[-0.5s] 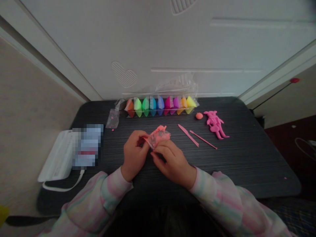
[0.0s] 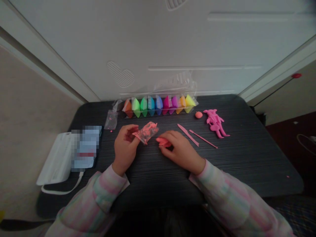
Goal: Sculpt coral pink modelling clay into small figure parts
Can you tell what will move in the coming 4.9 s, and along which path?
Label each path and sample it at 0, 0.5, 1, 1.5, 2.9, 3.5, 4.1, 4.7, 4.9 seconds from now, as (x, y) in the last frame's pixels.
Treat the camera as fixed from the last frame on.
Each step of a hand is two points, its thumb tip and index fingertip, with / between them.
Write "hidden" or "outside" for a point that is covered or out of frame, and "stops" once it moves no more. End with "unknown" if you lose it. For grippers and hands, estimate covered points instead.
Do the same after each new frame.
small clear plastic clay wrapper: (147, 132) (150, 140) (151, 138) (153, 141) (155, 145) (152, 145) (150, 140) (155, 147) (158, 145)
large coral pink clay lump: (163, 142) (158, 136) (178, 123) (170, 126) (167, 129) (164, 134) (166, 140) (164, 143) (164, 143)
left hand: (142, 134)/(138, 128) (151, 142)/(149, 129) (150, 136)/(152, 127) (153, 140)/(154, 128) (151, 142)/(158, 137) (151, 145)/(158, 142) (146, 138)/(144, 139) (152, 142)/(149, 145) (151, 140)/(148, 137)
right hand: (162, 146)/(158, 138) (158, 146)/(154, 135) (179, 125)/(174, 119) (176, 126)/(168, 121) (171, 130)/(165, 127) (171, 130)/(164, 130) (161, 143)/(159, 133) (161, 141)/(162, 147) (164, 140)/(164, 146)

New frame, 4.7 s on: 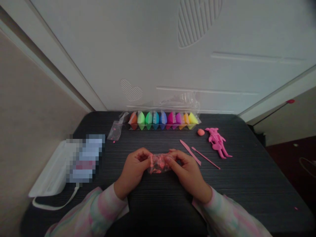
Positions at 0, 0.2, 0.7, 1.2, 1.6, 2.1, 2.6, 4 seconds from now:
small clear plastic clay wrapper: (160, 163) (163, 161) (162, 156) (162, 158) (165, 161) (166, 154) (166, 157) (166, 151)
left hand: (157, 158)/(153, 161) (156, 156)/(153, 152) (155, 154)/(156, 153) (152, 154)/(152, 157) (153, 154)/(153, 158) (158, 158)/(156, 156) (156, 160)/(153, 160) (152, 154)/(154, 153)
right hand: (167, 158)/(166, 165) (169, 157)/(169, 163) (168, 161)/(167, 163) (171, 158)/(169, 162) (170, 155)/(170, 162) (173, 153)/(172, 157) (173, 153)/(173, 159) (175, 150)/(174, 154)

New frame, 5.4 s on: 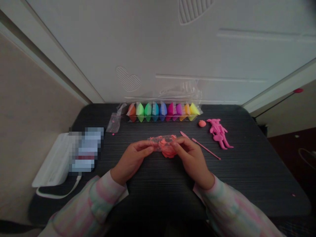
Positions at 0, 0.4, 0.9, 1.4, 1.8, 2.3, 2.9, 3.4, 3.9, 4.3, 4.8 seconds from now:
small clear plastic clay wrapper: (162, 143) (161, 144) (160, 146) (156, 139) (157, 144) (160, 144) (150, 135) (154, 138) (154, 137) (153, 139) (152, 136)
large coral pink clay lump: (168, 151) (168, 151) (168, 151) (168, 151) (168, 151) (168, 151) (176, 138) (165, 139) (158, 145) (174, 135) (149, 150)
left hand: (154, 147)/(157, 144) (152, 144)/(156, 147) (153, 145)/(162, 142) (144, 136)/(155, 133) (151, 143)/(160, 143) (151, 142)/(164, 142) (142, 133)/(153, 131) (147, 138)/(159, 133) (142, 137)/(160, 133) (142, 136)/(155, 129) (136, 134)/(155, 128)
right hand: (171, 143)/(172, 149) (171, 142)/(173, 150) (170, 144)/(168, 150) (175, 142)/(173, 139) (167, 148)/(167, 150) (169, 147)/(170, 152) (169, 146)/(170, 130) (164, 144)/(162, 131) (161, 152)/(153, 141) (178, 137)/(173, 129) (154, 154)/(146, 149)

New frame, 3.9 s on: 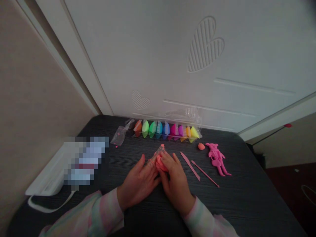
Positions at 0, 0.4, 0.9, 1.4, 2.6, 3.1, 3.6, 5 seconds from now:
small clear plastic clay wrapper: (157, 155) (156, 156) (156, 153) (156, 153) (159, 157) (162, 162) (158, 161) (165, 171)
large coral pink clay lump: (161, 163) (178, 155) (153, 167) (186, 152) (168, 164) (180, 159) (186, 163) (181, 168)
left hand: (147, 153)/(164, 151) (146, 152)/(160, 147) (142, 150)/(159, 146) (146, 154)/(161, 149) (152, 156)/(165, 156) (153, 159)/(166, 156) (158, 173)/(167, 159) (163, 182)/(170, 177)
right hand: (162, 170)/(157, 159) (180, 158)/(176, 149) (156, 172)/(150, 165) (186, 155)/(185, 148) (164, 169)/(164, 157) (179, 157)/(177, 152) (182, 164)/(181, 154) (174, 168)/(170, 161)

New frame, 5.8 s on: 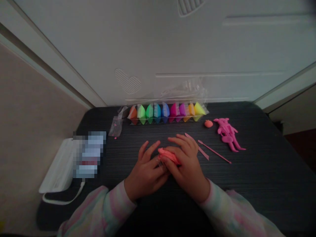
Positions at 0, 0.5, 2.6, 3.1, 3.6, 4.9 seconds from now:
small clear plastic clay wrapper: (161, 164) (167, 159) hidden (159, 148) (156, 151) (158, 153)
large coral pink clay lump: (169, 156) (185, 148) (165, 153) (184, 142) (173, 149) (178, 147)
left hand: (166, 171)/(170, 167) (166, 172)/(175, 162) unknown
right hand: (166, 158)/(162, 151) (184, 145)/(176, 141) (163, 157)/(162, 150) (184, 139)/(179, 140) (170, 146)/(167, 147) (172, 148)/(172, 145)

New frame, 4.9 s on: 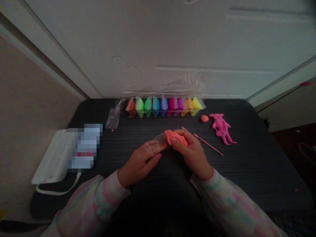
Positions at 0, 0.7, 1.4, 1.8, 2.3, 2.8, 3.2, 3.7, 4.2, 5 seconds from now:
small clear plastic clay wrapper: (156, 144) (153, 138) (159, 140) (159, 135) (164, 137) (157, 138) (141, 132) (133, 133) (134, 131) (132, 128)
large coral pink clay lump: (176, 138) (184, 129) (179, 133) (160, 144) (158, 149) (185, 132) (186, 141) (190, 152) (171, 141) (160, 140)
left hand: (160, 158)/(171, 146) (152, 141)/(159, 141) (151, 138)/(163, 137) (152, 140)/(163, 139) (144, 136)/(168, 134) (144, 133)/(163, 135) (133, 127)/(138, 132) (123, 122)/(126, 131) (126, 126)/(123, 120) (163, 141)/(161, 136)
right hand: (170, 140)/(170, 136) (185, 126)/(180, 128) (185, 127)/(175, 131) (159, 147)/(155, 139) (155, 152)/(152, 144) (189, 125)/(183, 124) (187, 129)/(180, 129) (184, 130)/(188, 148) (172, 147)/(170, 137) (164, 146)/(163, 136)

